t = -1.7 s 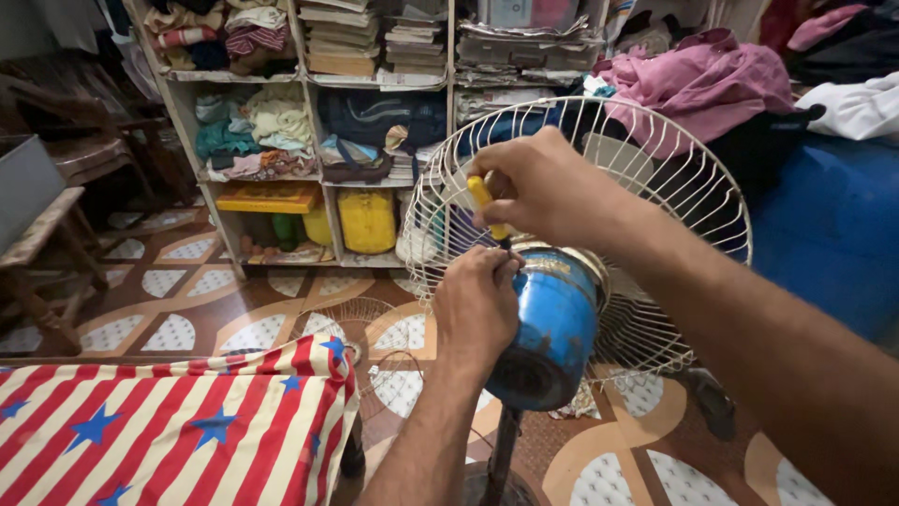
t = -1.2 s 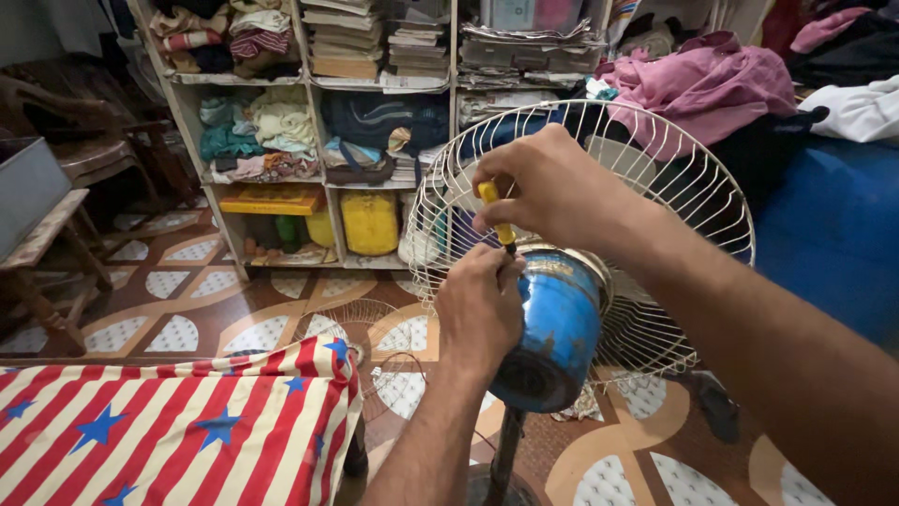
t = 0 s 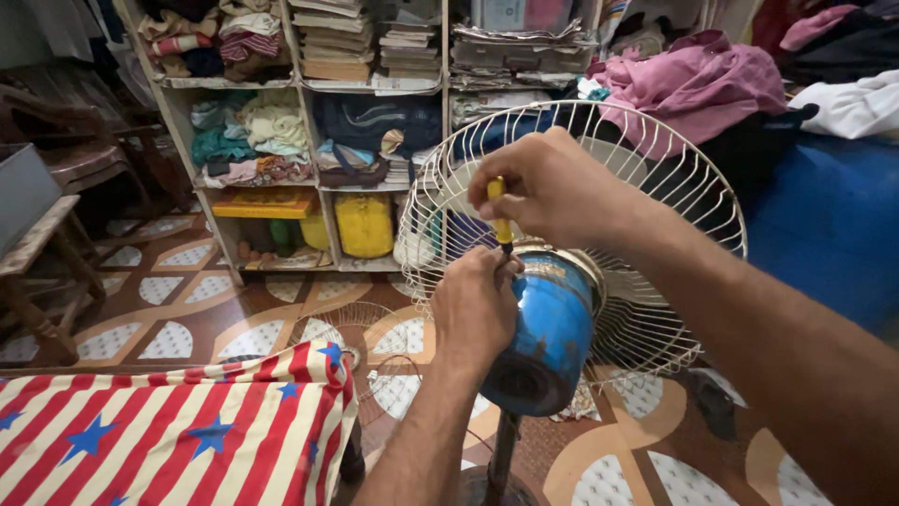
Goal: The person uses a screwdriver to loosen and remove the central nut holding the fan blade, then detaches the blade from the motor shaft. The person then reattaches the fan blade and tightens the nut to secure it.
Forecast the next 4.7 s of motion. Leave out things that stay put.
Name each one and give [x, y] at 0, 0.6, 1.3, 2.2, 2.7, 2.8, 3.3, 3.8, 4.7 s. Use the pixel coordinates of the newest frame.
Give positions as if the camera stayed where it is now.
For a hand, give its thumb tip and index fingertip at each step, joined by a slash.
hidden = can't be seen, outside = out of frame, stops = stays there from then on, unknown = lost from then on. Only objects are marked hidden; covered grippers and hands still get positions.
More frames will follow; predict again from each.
pedestal fan with blue motor: [552, 292] [552, 290] [556, 290] [558, 290] [560, 293] [560, 291] [562, 290] [573, 274] [556, 283]
yellow screwdriver handle: [499, 208] [491, 205] [499, 205] [509, 206] [507, 203] [516, 198] [545, 195] [801, 67] [733, 189]
black and steel screwdriver bit: [506, 250] [504, 246] [509, 247] [515, 249] [515, 246] [518, 242] [531, 239] hidden hidden
left hand: [512, 263]/[510, 267] [508, 262]/[517, 267] [510, 265]/[520, 269] [512, 270]/[522, 269] [512, 265]/[518, 261] [511, 262]/[509, 263] [527, 262]/[498, 264] [591, 372]/[488, 313] [537, 356]/[461, 309]
right hand: [478, 214]/[474, 199] [487, 218]/[488, 183] [487, 208]/[474, 183] [492, 211]/[483, 183] [495, 211]/[495, 188] [501, 208]/[505, 184] [527, 190]/[538, 167] [755, 64]/[778, 65] [711, 162]/[724, 203]

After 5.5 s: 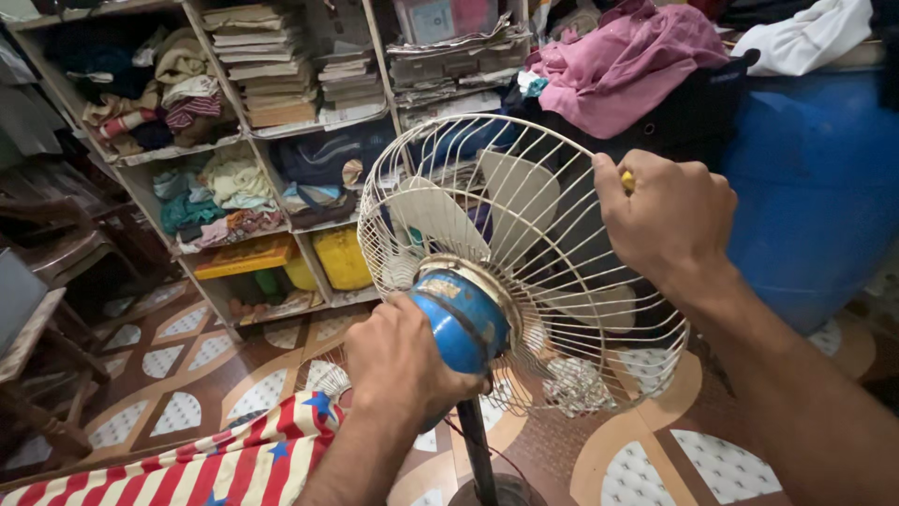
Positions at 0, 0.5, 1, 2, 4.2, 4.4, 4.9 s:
pedestal fan with blue motor: [478, 299] [473, 284] [488, 272] [484, 284] [502, 266] [500, 261] [490, 273]
yellow screwdriver handle: [628, 181] [603, 150] hidden hidden hidden hidden [626, 181]
left hand: [486, 387]/[390, 317] [501, 351]/[393, 296] [532, 310]/[449, 284] [517, 262]/[444, 280] [476, 205]/[464, 197] [474, 206]/[469, 204] [461, 209]/[455, 213]
right hand: [598, 158]/[623, 193] [583, 133]/[603, 161] [602, 121]/[610, 141] [605, 128]/[611, 145] unknown

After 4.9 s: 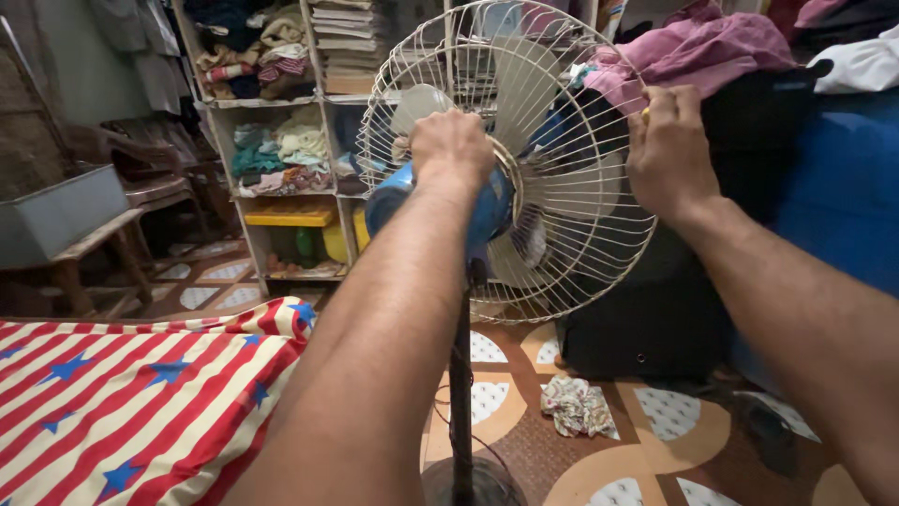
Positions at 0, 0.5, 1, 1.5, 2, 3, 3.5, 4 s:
pedestal fan with blue motor: [492, 204] [492, 202] [501, 191] [503, 191] [502, 191] [493, 191] [527, 182] [556, 165]
yellow screwdriver handle: [645, 117] [689, 208] [669, 270] [676, 278] [678, 275] [597, 122] [618, 109] [637, 103]
left hand: [474, 135]/[470, 144] [475, 137]/[470, 146] [472, 128]/[469, 137] [478, 129]/[474, 139] [476, 126]/[470, 140] [517, 173]/[470, 144] [511, 180]/[480, 136] [524, 168]/[501, 128]
right hand: [636, 114]/[649, 86] [674, 219]/[687, 211] [658, 281]/[671, 271] [666, 292]/[672, 263] [675, 277]/[681, 269] [562, 161]/[622, 107] [579, 156]/[636, 96] [591, 153]/[652, 92]

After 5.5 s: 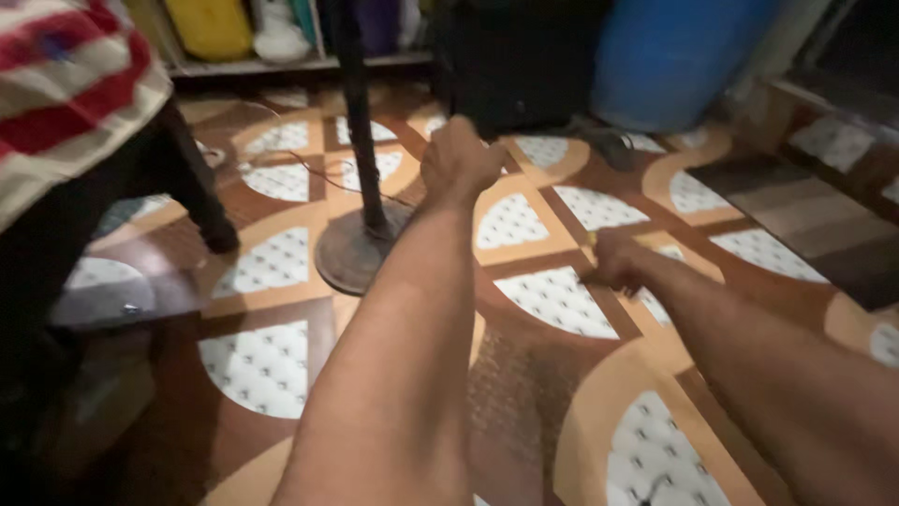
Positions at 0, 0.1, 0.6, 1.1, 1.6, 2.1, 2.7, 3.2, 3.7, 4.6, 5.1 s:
yellow screwdriver handle: hidden hidden [613, 282] [554, 280] [527, 277] [521, 255] stops
left hand: [499, 145]/[473, 136] [499, 175]/[476, 166] [549, 233]/[522, 219] [518, 258]/[509, 255] [496, 276]/[499, 261] [498, 277]/[487, 250] [508, 281]/[490, 258] [510, 289]/[498, 263] [518, 295]/[507, 274] [517, 327]/[505, 297] [540, 368]/[524, 348]
right hand: [578, 282]/[600, 269] [603, 341]/[626, 336] [596, 312]/[624, 302] [546, 294]/[558, 285] [520, 288]/[534, 275] [519, 283]/[523, 256] [518, 289]/[524, 272] [520, 307]/[522, 275] [522, 311]/[531, 282] [521, 331]/[532, 301] [520, 332]/[529, 300]

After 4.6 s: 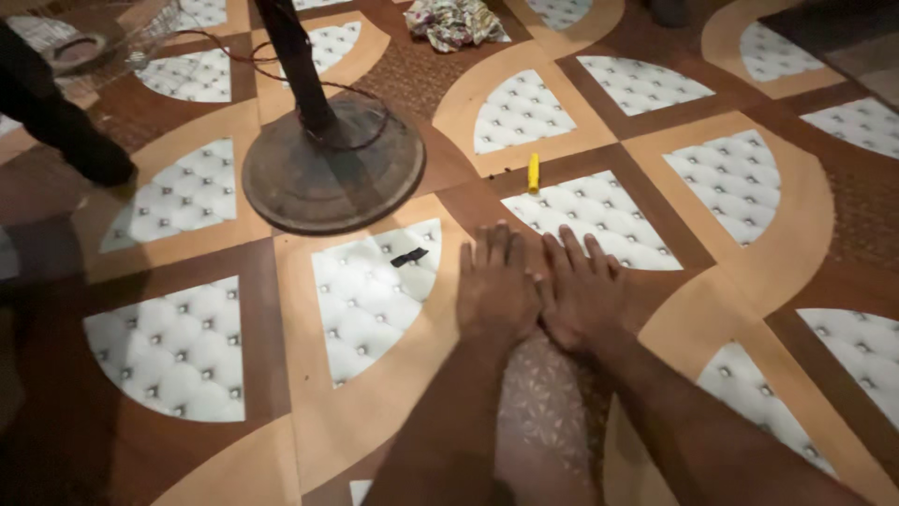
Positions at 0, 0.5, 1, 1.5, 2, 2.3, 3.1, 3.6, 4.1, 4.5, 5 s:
black and steel screwdriver bit: outside outside outside outside outside outside [626, 316] [528, 259] [432, 204] stops
left hand: [532, 272]/[513, 231] [568, 329]/[544, 302] [644, 423]/[615, 344] [634, 388]/[622, 311] [621, 390]/[613, 309] [620, 388]/[611, 307] [626, 357]/[605, 295] [563, 257]/[544, 248] [435, 222]/[425, 225] stops
right hand: [537, 275]/[550, 233] [535, 275]/[545, 231] [533, 274]/[544, 229] [585, 327]/[590, 284] [616, 368]/[623, 307] [612, 372]/[621, 306] [663, 271]/[676, 243] [630, 295]/[659, 267] [597, 309]/[631, 280] [590, 301]/[633, 277] [531, 289]/[594, 254]

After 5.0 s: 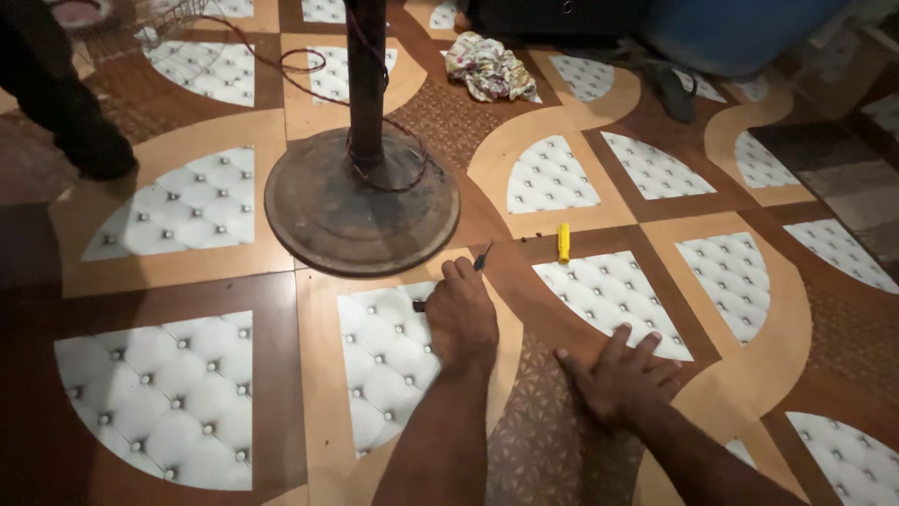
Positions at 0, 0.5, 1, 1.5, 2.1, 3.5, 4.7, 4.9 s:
yellow screwdriver handle: [563, 242] [563, 242] [558, 262] [574, 265] [526, 300] [691, 9] [663, 9] [671, 3]
black and steel screwdriver bit: [480, 260] [474, 264] [482, 268] [485, 271] [473, 273] outside outside outside
left hand: [479, 276]/[467, 279] [468, 279]/[462, 279] [474, 286]/[461, 284] [482, 286]/[468, 288] [475, 282]/[469, 284] outside outside outside
right hand: [561, 356]/[621, 327] [560, 293]/[581, 257] [565, 283]/[573, 269] [576, 278]/[585, 265] [541, 322]/[553, 302] [646, 27]/[606, 11] outside/[641, 21] outside/[647, 4]

